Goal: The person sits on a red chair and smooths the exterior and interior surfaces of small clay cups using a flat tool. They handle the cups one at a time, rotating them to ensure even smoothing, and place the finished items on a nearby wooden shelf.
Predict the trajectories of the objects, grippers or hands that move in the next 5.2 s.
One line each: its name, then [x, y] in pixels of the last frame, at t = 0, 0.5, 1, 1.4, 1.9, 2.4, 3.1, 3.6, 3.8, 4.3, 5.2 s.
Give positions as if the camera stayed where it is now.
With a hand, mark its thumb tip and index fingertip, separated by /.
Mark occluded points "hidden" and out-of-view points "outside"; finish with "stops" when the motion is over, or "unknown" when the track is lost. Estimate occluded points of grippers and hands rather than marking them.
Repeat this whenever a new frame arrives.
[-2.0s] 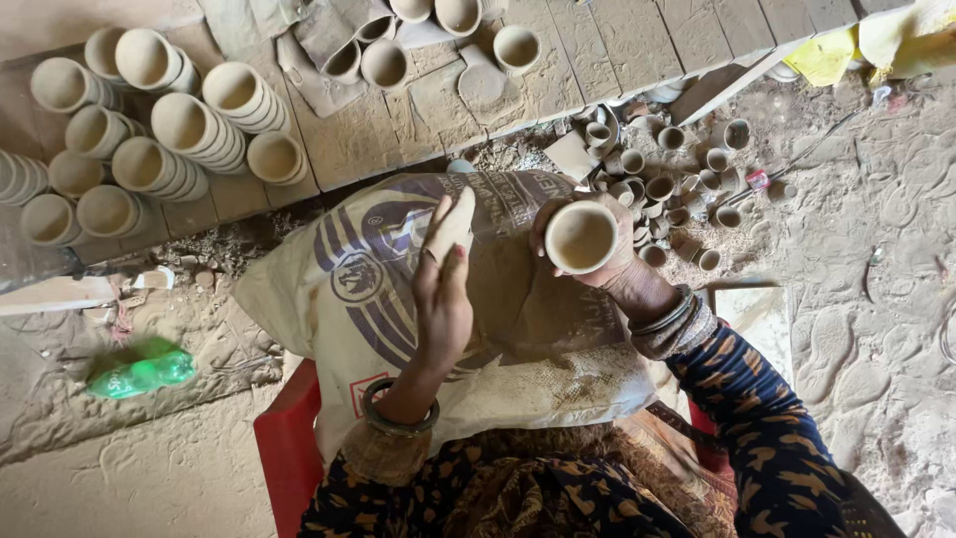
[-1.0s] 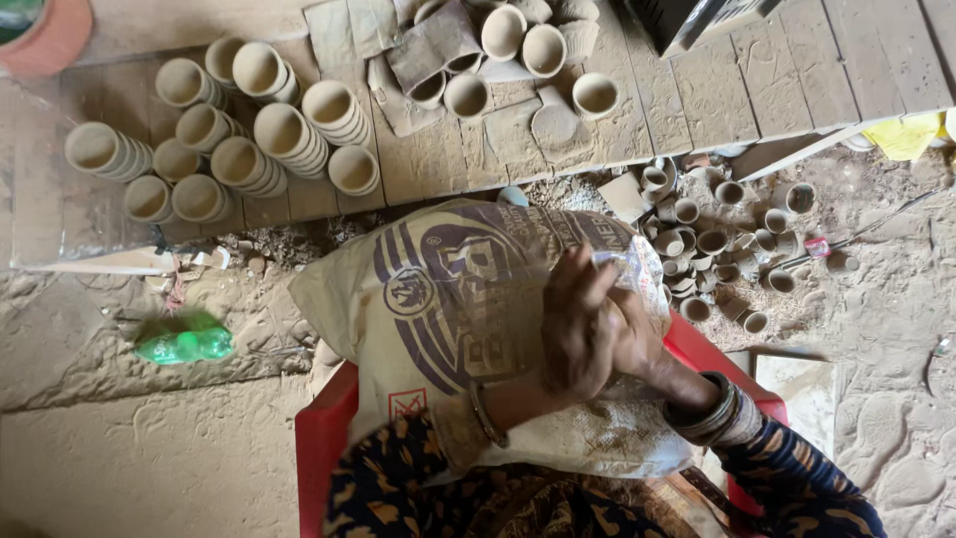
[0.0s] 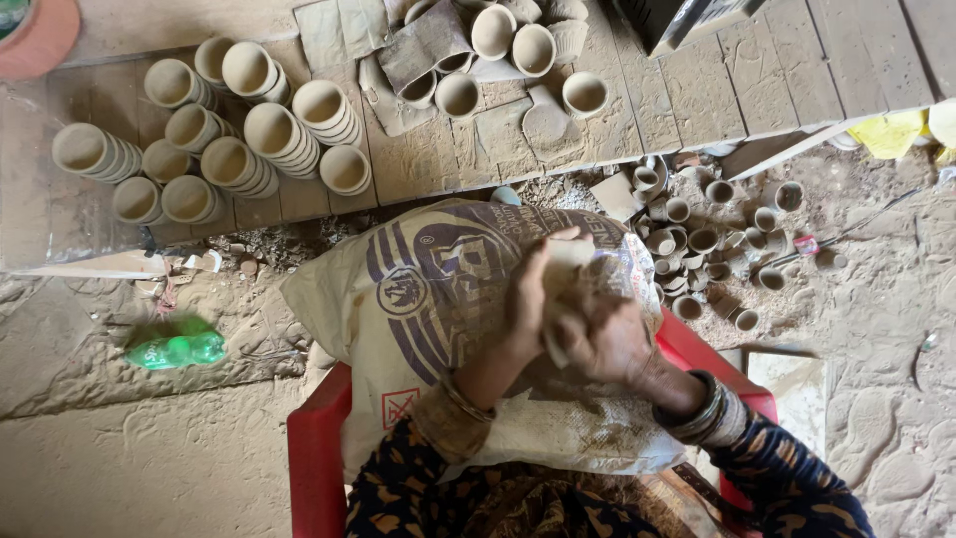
small ribbed clay cup: [586, 284] [608, 285] [604, 289] [608, 293] [603, 290] [602, 292] [601, 284] [609, 288] [606, 277] [647, 286] [623, 291]
flat piece of sandpaper: [563, 275] [589, 310] [583, 312] [596, 324] [597, 328] [598, 327] [592, 315] [602, 319] [603, 306] [544, 288] [616, 325]
left hand: [549, 252]/[573, 241] [614, 331]/[621, 295] [613, 331]/[617, 309] [605, 335]/[618, 317] [597, 330]/[614, 313] [598, 335]/[610, 316] [597, 326]/[611, 299] [616, 327]/[622, 301] [602, 317]/[618, 289] [532, 300]/[561, 271] [620, 315]/[627, 305]
right hand: [572, 316]/[560, 300] [629, 260]/[594, 263] [610, 277]/[604, 259] [603, 294]/[604, 264] [602, 281]/[602, 259] [597, 279]/[594, 264] [614, 270]/[599, 260] [611, 276]/[601, 262] [617, 268]/[604, 256] [661, 239]/[614, 272] [619, 278]/[611, 259]

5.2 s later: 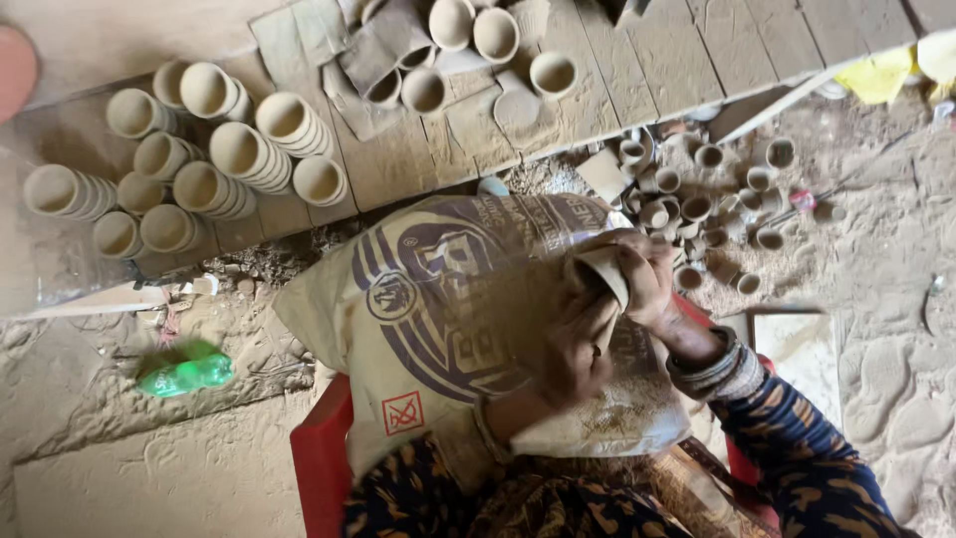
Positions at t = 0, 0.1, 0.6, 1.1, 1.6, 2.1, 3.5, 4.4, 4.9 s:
small ribbed clay cup: [606, 273] [593, 265] [606, 257] [588, 274] [599, 269] [584, 272] [626, 254] [553, 267] [580, 262]
flat piece of sandpaper: [599, 312] [596, 306] [583, 281] [588, 323] [582, 290] [577, 302] [515, 267] [525, 262] [506, 270]
left hand: [602, 301]/[609, 290] [603, 297]/[606, 286] [602, 305]/[608, 287] [598, 315]/[599, 294] [598, 314]/[605, 294] [592, 300]/[593, 281] [520, 266]/[528, 239] [481, 267]/[502, 229] [470, 278]/[488, 255]
right hand: [601, 261]/[592, 242] [580, 264]/[583, 241] [626, 245]/[604, 229] [585, 258]/[570, 247] [590, 279]/[608, 248] [595, 251]/[572, 241] [658, 217]/[608, 230] [571, 290]/[566, 243] [614, 262]/[588, 231]

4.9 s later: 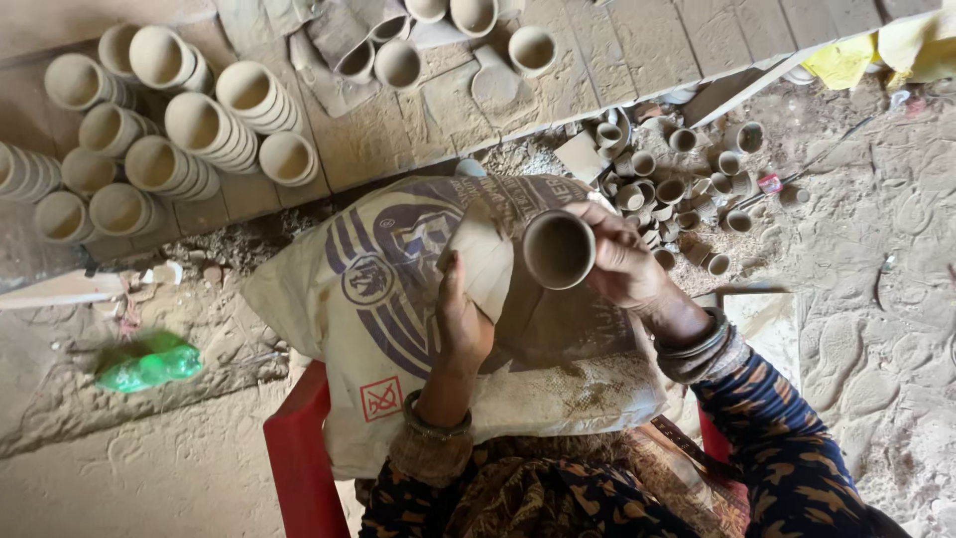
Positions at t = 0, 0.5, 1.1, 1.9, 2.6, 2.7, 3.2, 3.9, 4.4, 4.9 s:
small ribbed clay cup: [559, 250] [592, 252] [527, 250] [531, 256] [537, 247] [537, 246] [535, 245] [527, 258] [536, 241] [532, 242]
flat piece of sandpaper: [482, 259] [474, 249] [497, 264] [508, 281] [467, 250] [465, 254] [504, 260] [494, 220] [490, 272] [475, 263]
left hand: [446, 269]/[464, 244] [471, 284]/[479, 250] [470, 277]/[488, 249] [476, 271]/[501, 244] [466, 268]/[469, 220] [483, 279]/[475, 227] [515, 261]/[486, 212] [466, 232]/[488, 202] [503, 291]/[477, 238] [489, 282]/[474, 226]
right hand: [593, 248]/[565, 217] [621, 211]/[564, 228] [527, 290]/[533, 236] [547, 273]/[538, 258] [553, 274]/[541, 249] [555, 273]/[543, 250] [546, 272]/[532, 262] [546, 278]/[532, 259] [572, 232]/[542, 216] [556, 254]/[545, 234]

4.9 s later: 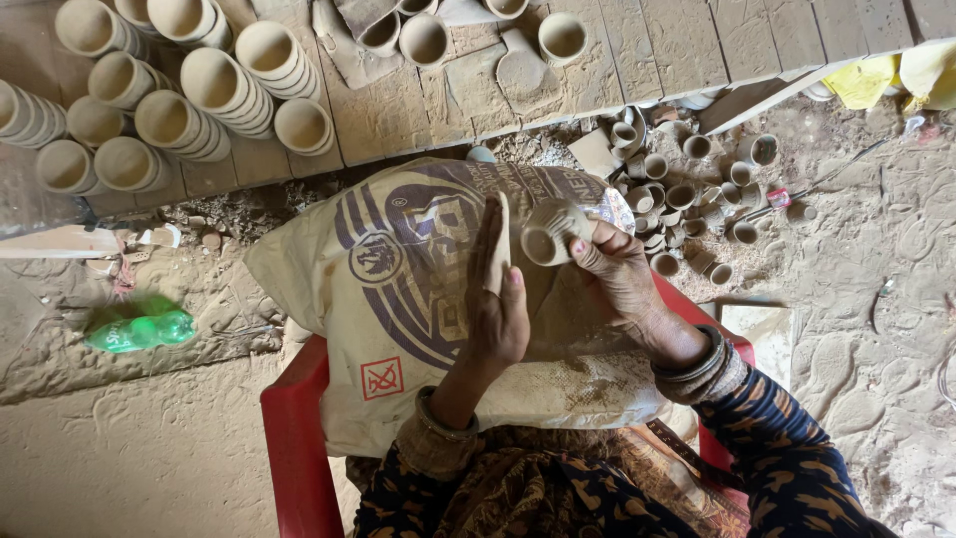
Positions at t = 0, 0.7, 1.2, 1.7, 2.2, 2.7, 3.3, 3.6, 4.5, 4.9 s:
small ribbed clay cup: [554, 235] [555, 236] [558, 238] [538, 256] [548, 238] [563, 236] [561, 230] [578, 223] [560, 232] [572, 249]
flat piece of sandpaper: [499, 247] [538, 269] [525, 243] [511, 210] [516, 227] [546, 264] [499, 233] [566, 261] [527, 258] [558, 265]
left hand: [512, 267]/[501, 210] [545, 268]/[514, 208] [531, 254]/[510, 193] [505, 222]/[537, 187] [516, 244]/[512, 189] [545, 268]/[524, 216] [485, 237]/[490, 190] [574, 256]/[563, 207] [496, 238]/[513, 206] [548, 260]/[535, 210]
right hand: [577, 248]/[567, 228] [561, 272]/[550, 263] [558, 277]/[558, 251] [554, 283]/[550, 278] [562, 286]/[558, 271] [557, 270]/[549, 262] [594, 238]/[571, 216] [582, 239]/[570, 223] [564, 264]/[561, 239] [557, 273]/[546, 257]

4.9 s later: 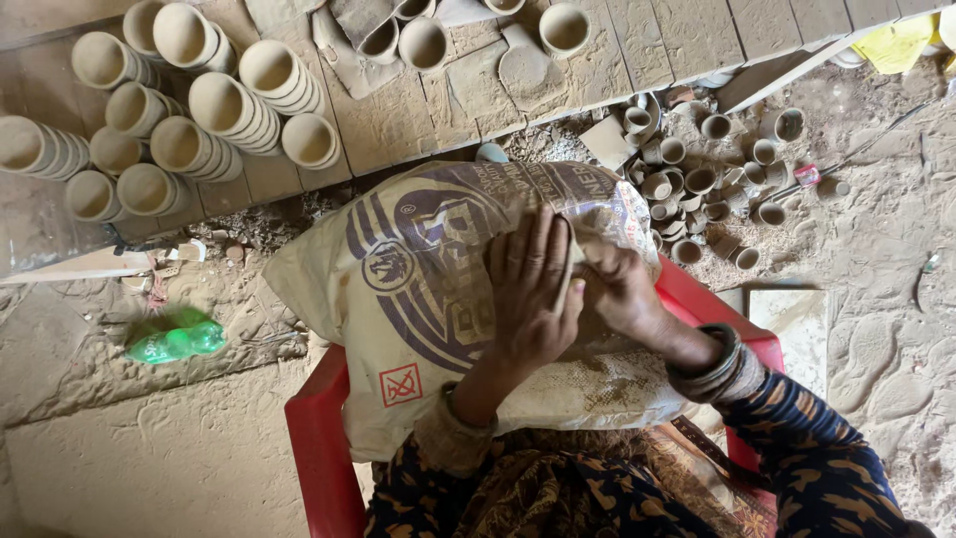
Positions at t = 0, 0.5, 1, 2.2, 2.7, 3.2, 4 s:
small ribbed clay cup: [584, 250] [581, 251] [586, 259] [578, 260] [568, 263] [566, 256] [559, 270]
flat piece of sandpaper: [568, 269] [546, 243] [561, 261] [544, 255] [530, 246] [535, 269] [530, 256]
left hand: [557, 264]/[541, 213] [553, 259]/[560, 222] [555, 246]/[554, 209] [530, 252]/[535, 217] [538, 254]/[538, 225] [528, 271]/[538, 242] [513, 243]/[544, 242]
right hand: [571, 275]/[558, 259] [577, 285]/[570, 263] [566, 276]/[557, 273] [568, 286]/[546, 269] [557, 288]/[551, 283] [572, 288]/[546, 273] [543, 307]/[527, 297]

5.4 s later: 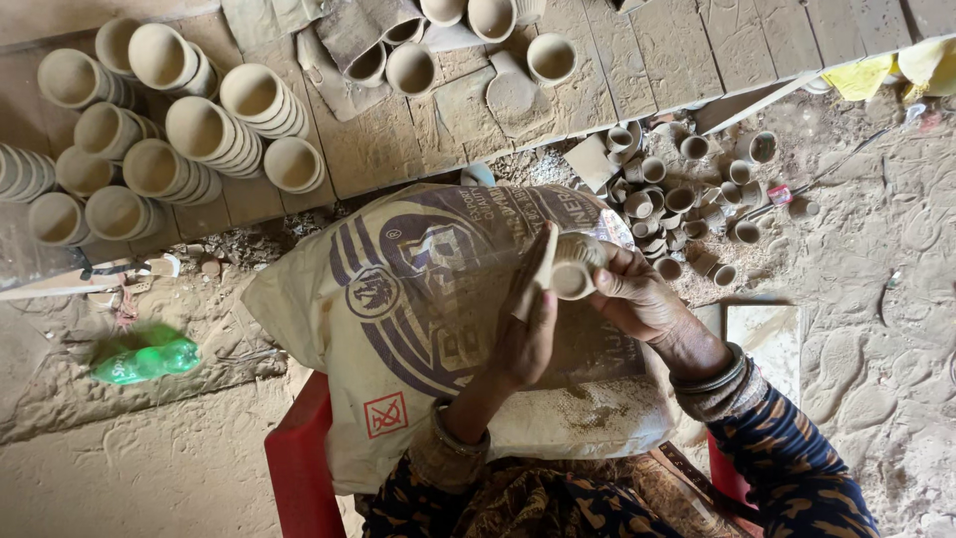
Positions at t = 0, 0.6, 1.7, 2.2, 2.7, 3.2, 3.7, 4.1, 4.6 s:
small ribbed clay cup: [575, 266] [588, 238] [582, 247] [580, 256] [572, 254] [570, 254] [582, 257] [570, 258] [586, 250]
flat piece of sandpaper: [536, 271] [567, 286] [554, 267] [572, 293] [543, 265] [546, 266] [566, 294] [543, 272] [572, 293]
left hand: [537, 289]/[540, 231] [578, 299]/[566, 255] [566, 280]/[559, 242] [566, 276]/[560, 240] [545, 282]/[532, 250] [559, 268]/[551, 236] [559, 274]/[550, 242] [531, 257]/[537, 221] [581, 299]/[567, 253]
right hand: [599, 273]/[579, 251] [588, 276]/[587, 255] [579, 282]/[583, 269] [577, 281]/[581, 277] [584, 278]/[575, 255] [580, 277]/[573, 262] [583, 274]/[587, 271] [582, 270]/[573, 250] [596, 271]/[583, 250]

